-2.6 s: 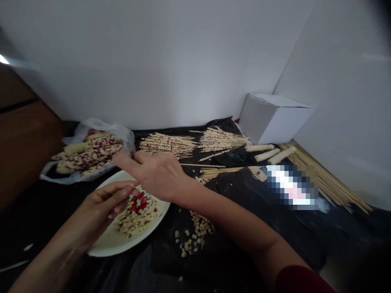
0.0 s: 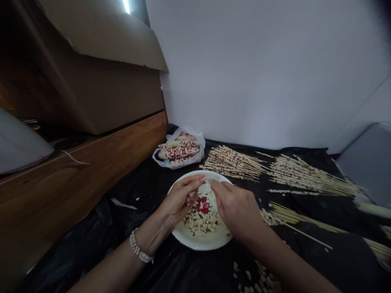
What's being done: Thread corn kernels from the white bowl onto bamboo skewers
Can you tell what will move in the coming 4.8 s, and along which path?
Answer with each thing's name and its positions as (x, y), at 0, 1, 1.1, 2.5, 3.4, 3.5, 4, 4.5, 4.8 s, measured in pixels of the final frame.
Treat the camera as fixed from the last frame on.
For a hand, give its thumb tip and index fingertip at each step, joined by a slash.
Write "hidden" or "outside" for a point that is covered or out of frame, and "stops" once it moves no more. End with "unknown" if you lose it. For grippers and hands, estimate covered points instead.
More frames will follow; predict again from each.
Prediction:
bamboo skewer: (263, 212) (266, 208) (266, 208) (260, 213) (249, 196) (251, 195) (268, 194) stops
handful of corn kernels: (193, 192) (193, 192) (193, 192) (196, 197) (197, 199) (200, 196) (198, 199) (195, 193) (195, 193)
left hand: (204, 181)/(204, 178) (201, 178)/(202, 171) (200, 179)/(202, 172) (206, 183)/(208, 182) (201, 190)/(204, 185) (205, 193)/(207, 183) (204, 186)/(207, 181) (200, 182)/(203, 173) (200, 183)/(202, 173)
right hand: (218, 192)/(209, 184) (223, 189)/(213, 175) (222, 191)/(212, 177) (219, 194)/(208, 182) (227, 182)/(222, 184) (228, 182)/(223, 183) (232, 182)/(226, 183) (236, 187)/(235, 196) (235, 187)/(235, 197)

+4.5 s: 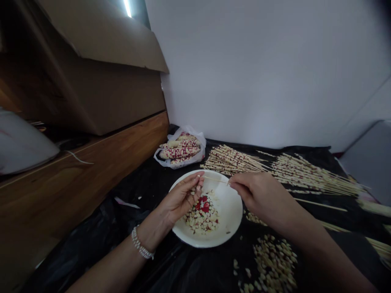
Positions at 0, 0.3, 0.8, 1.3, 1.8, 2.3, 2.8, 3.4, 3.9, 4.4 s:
bamboo skewer: (269, 193) (268, 194) (266, 194) (265, 197) (263, 195) (262, 199) (263, 199) (260, 202) (232, 188) (219, 193)
handful of corn kernels: (195, 191) (195, 191) (195, 190) (195, 190) (195, 191) (194, 191) (195, 191) (198, 191) (195, 190) (203, 201)
left hand: (200, 180)/(202, 172) (200, 182)/(202, 172) (199, 179)/(202, 172) (199, 181)/(199, 172) (197, 179)/(200, 172) (197, 177)/(199, 172) (198, 177)/(201, 172) (202, 180)/(205, 177) (199, 179)/(201, 175) (212, 189)/(214, 188)
right hand: (235, 185)/(234, 194) (234, 185)/(234, 195) (234, 184)/(232, 195) (234, 187)/(228, 197) (231, 185)/(225, 193) (231, 186)/(222, 192) (231, 188)/(222, 192) (228, 188)/(223, 196) (230, 187)/(228, 196) (220, 193)/(218, 203)

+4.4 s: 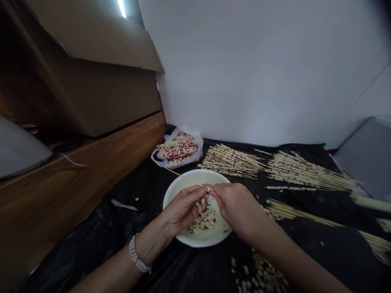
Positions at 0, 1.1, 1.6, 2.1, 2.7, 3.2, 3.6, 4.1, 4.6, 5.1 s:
bamboo skewer: (215, 193) (239, 183) (252, 191) (254, 193) (253, 195) (254, 196) (251, 200) (240, 184) (272, 187) (287, 185)
white bowl: (199, 208) (199, 208) (199, 208) (199, 208) (199, 208) (199, 208) (199, 208) (201, 209) (225, 218) (227, 219)
handful of corn kernels: (199, 201) (195, 191) (191, 192) (188, 190) (188, 189) (188, 189) (193, 192) (188, 188) (189, 194) (215, 202)
left hand: (208, 189)/(210, 188) (201, 188)/(206, 181) (195, 183)/(199, 176) (192, 181)/(194, 172) (192, 180)/(194, 171) (192, 179)/(193, 172) (195, 182)/(199, 177) (191, 183)/(197, 174) (196, 177)/(201, 176) (223, 190)/(228, 187)
right hand: (216, 193)/(214, 203) (223, 177)/(220, 177) (223, 182)/(218, 186) (229, 188)/(223, 196) (230, 190)/(223, 197) (229, 190)/(223, 196) (224, 191)/(218, 197) (223, 186)/(227, 186) (245, 192)/(247, 195) (261, 179)/(251, 176)

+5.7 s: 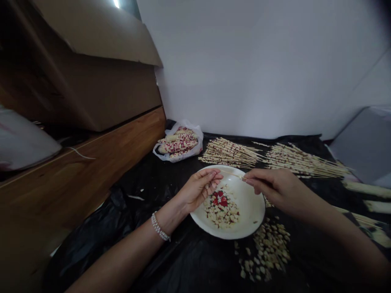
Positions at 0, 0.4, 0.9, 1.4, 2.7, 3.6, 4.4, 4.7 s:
bamboo skewer: (278, 186) (285, 189) (287, 192) (285, 189) (290, 187) (280, 187) (287, 192) (287, 191)
handful of corn kernels: (209, 185) (208, 185) (176, 163) hidden (211, 179) stops
left hand: (216, 174)/(219, 172) (216, 173)/(218, 170) (184, 153)/(180, 154) (135, 196)/(132, 193) (221, 173)/(224, 166) (220, 170)/(223, 165) (219, 172)/(222, 165) (220, 173)/(222, 166)

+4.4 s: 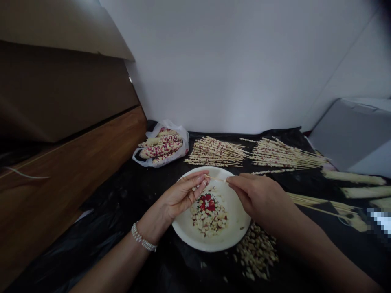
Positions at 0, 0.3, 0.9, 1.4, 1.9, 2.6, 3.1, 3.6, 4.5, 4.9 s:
bamboo skewer: (275, 199) (276, 198) (277, 197) (278, 198) (277, 199) (277, 201) (280, 210) (278, 207) (285, 208) (288, 216)
right hand: (237, 188)/(229, 191) (237, 187)/(229, 191) (238, 187)/(228, 191) (240, 187)/(231, 192) (238, 188)/(230, 193) (238, 194)/(231, 198) (237, 195)/(228, 197) (233, 190)/(225, 191) (241, 196)/(230, 196) (237, 198)/(229, 197)

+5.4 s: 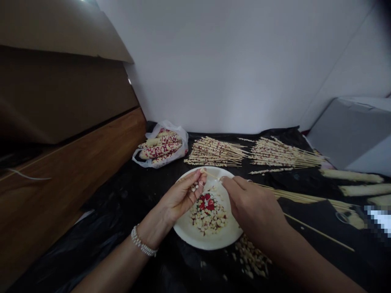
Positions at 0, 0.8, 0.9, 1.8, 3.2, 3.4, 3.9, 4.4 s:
bamboo skewer: (275, 209) (275, 204) (276, 205) (275, 199) stops
left hand: (199, 173)/(202, 169) (197, 178)/(198, 170) (198, 178)/(199, 170) (200, 193)/(206, 172) (200, 177)/(203, 169) (198, 175)/(202, 169) (199, 177)/(201, 170) (200, 178)/(203, 171)
right hand: (234, 192)/(224, 191) (237, 192)/(228, 196) (236, 193)/(228, 196) (234, 184)/(231, 187) (236, 189)/(232, 194) stops

